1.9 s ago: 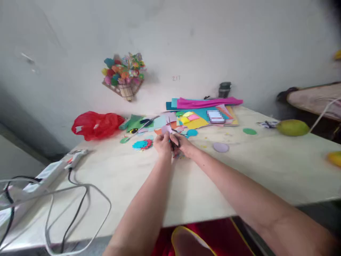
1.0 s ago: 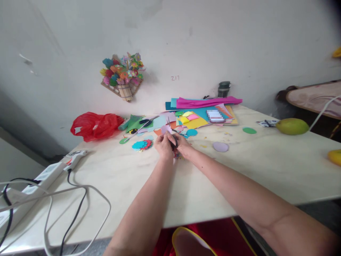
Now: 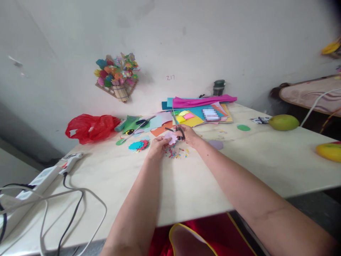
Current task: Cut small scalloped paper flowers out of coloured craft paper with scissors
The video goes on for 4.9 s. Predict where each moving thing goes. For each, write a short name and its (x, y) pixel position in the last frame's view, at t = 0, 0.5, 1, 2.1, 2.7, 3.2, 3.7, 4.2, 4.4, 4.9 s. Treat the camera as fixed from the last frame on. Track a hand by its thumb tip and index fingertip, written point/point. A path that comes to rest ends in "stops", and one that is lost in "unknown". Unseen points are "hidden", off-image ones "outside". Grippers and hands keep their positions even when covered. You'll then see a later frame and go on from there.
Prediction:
black-handled scissors: (178, 130) (177, 132) (175, 132) (175, 136) stops
lavender paper flower: (170, 138) (169, 137) (168, 136) (159, 131) (161, 133) stops
left hand: (171, 139)/(168, 140) (170, 138)/(167, 139) (170, 138)/(167, 138) (161, 131)/(160, 133) (163, 134)/(160, 136) (163, 134)/(162, 135) stops
right hand: (172, 133)/(174, 129) (173, 137)/(173, 131) (172, 136)/(173, 130) (171, 139)/(175, 143) (170, 143)/(174, 144) stops

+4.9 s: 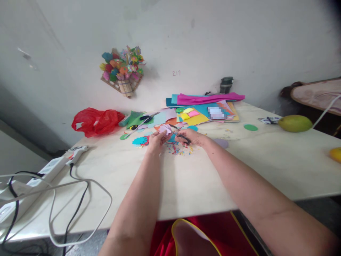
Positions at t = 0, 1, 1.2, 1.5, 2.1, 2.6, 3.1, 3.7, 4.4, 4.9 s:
lavender paper flower: (165, 129) (166, 130) (166, 131) (168, 131) (168, 131) (168, 132) (172, 134) (179, 140) (172, 133) (172, 131)
left hand: (167, 130)/(166, 131) (167, 132)/(166, 130) (167, 132)/(166, 131) (169, 133)/(167, 132) (169, 133)/(167, 133) (169, 133)/(167, 133) (174, 136)/(172, 137) (179, 142)/(176, 142) (174, 135)/(171, 136) (173, 134)/(170, 135)
right hand: (173, 141)/(177, 140) (175, 139)/(177, 139) (174, 138)/(177, 138) (172, 137)/(175, 138) (171, 138)/(176, 137) (170, 138)/(175, 137) (176, 131)/(180, 127) (178, 134)/(177, 129) stops

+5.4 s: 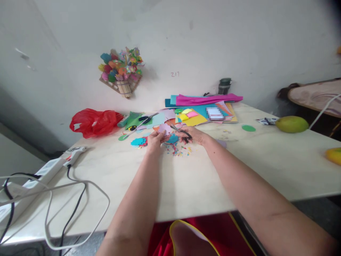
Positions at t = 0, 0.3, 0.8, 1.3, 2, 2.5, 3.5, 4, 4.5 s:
right hand: (175, 134)/(179, 137) (175, 138)/(180, 139) (174, 136)/(180, 138) (174, 139)/(178, 140) (173, 139)/(178, 141) (174, 140)/(179, 140) stops

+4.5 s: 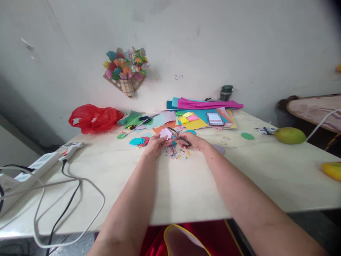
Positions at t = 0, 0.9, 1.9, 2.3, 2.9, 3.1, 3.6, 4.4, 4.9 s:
lavender paper flower: (166, 134) (166, 136) (167, 135) (167, 136) (168, 137) (168, 137) (169, 137) (171, 140) (167, 136)
left hand: (168, 137)/(167, 135) (168, 137)/(168, 136) (167, 136)/(167, 136) (168, 137)/(166, 138) (169, 139)/(169, 139) (170, 139)/(169, 139) (172, 140)/(169, 140) (172, 141)/(170, 142) (169, 137)/(168, 137)
right hand: (175, 142)/(176, 142) (173, 143)/(175, 143) (167, 141)/(170, 141) (170, 140)/(174, 141) (172, 139)/(176, 143) (172, 139)/(176, 143) (173, 137)/(175, 137) (175, 139)/(175, 133) (173, 138)/(176, 140)

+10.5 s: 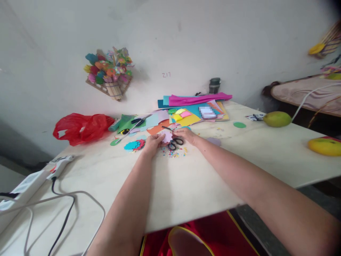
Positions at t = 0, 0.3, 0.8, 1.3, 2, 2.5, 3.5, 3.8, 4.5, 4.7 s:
lavender paper flower: (166, 136) (167, 136) (167, 136) (167, 137) (168, 137) (170, 132) (181, 129) (189, 128) stops
pink paper flower: hidden hidden hidden hidden hidden (166, 135) (163, 133) (158, 131) stops
left hand: (167, 134)/(164, 138) (167, 134)/(165, 138) (167, 134)/(165, 139) (168, 135)/(166, 139) (168, 134)/(166, 139) (171, 142)/(167, 139) (165, 135)/(164, 136) (160, 133)/(159, 134) stops
right hand: (173, 134)/(172, 136) (172, 135)/(171, 136) (172, 136)/(172, 135) (172, 137)/(172, 133) (169, 136)/(173, 139) (170, 133)/(172, 135) (181, 131)/(179, 128) (171, 141)/(173, 136) (176, 145)/(172, 142) (174, 144)/(174, 142)

